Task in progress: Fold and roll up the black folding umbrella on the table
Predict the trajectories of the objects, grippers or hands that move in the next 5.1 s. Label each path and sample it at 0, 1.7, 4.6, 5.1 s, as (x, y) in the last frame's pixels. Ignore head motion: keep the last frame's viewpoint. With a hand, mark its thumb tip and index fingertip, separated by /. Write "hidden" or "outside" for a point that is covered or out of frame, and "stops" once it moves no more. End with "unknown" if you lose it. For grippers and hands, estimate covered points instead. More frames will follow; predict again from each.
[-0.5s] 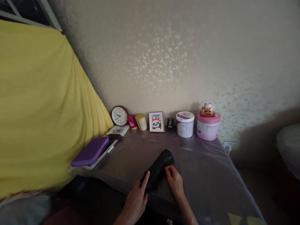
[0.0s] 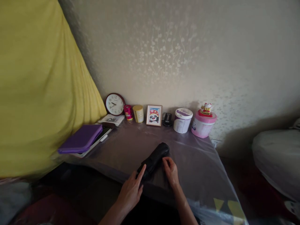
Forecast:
black folding umbrella: (154, 160) (145, 157) hidden (156, 156)
left hand: (140, 185)/(144, 166) (132, 169)/(129, 157) unknown
right hand: (164, 159)/(162, 160) (174, 167)/(174, 166) unknown

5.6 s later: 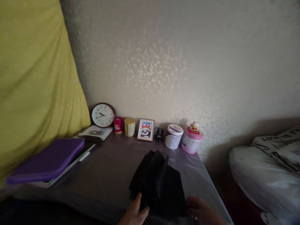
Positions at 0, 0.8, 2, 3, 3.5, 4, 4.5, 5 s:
black folding umbrella: (155, 182) (164, 190) (161, 189) (162, 187) (163, 187) (162, 187) (163, 186) (162, 185)
left hand: (146, 208)/(144, 194) (148, 214)/(147, 190) (145, 215)/(146, 191) (146, 223)/(156, 192) (147, 221)/(152, 190) (149, 219)/(149, 190) (151, 216)/(147, 190) (151, 213)/(146, 189)

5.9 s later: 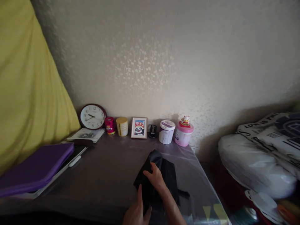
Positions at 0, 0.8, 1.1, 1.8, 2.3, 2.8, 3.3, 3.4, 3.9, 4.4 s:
right hand: (146, 172)/(148, 163) (143, 180)/(139, 181) (147, 174)/(143, 173) (143, 167)/(141, 168) (178, 170)/(177, 169) (174, 168)/(172, 169) unknown

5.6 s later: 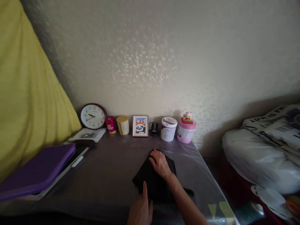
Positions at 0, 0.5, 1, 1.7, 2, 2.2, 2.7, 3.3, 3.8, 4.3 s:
right hand: (151, 160)/(149, 156) (176, 160)/(174, 158) (173, 162)/(172, 164) (169, 155)/(166, 157) (158, 150)/(157, 150) (154, 151)/(155, 150) (149, 154)/(152, 152) (148, 163)/(145, 162) (152, 157)/(148, 155) (150, 167)/(147, 163)

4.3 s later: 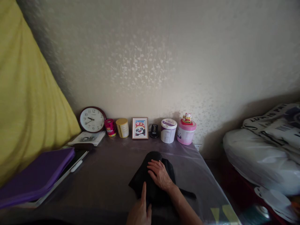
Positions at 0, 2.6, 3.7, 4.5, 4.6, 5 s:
black folding umbrella: (151, 178) (163, 181) stops
right hand: (151, 170)/(147, 166) (180, 181)/(180, 177) (148, 171)/(150, 163) (147, 173)/(147, 166) (146, 177)/(144, 171) (150, 181)/(146, 180)

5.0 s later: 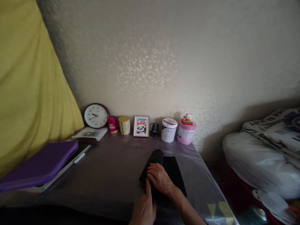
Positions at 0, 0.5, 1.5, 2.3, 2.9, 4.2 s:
right hand: (150, 174)/(146, 174) (155, 154)/(152, 153) (171, 170)/(171, 167) (149, 165)/(152, 159) (146, 170)/(143, 172) (167, 153)/(167, 150)

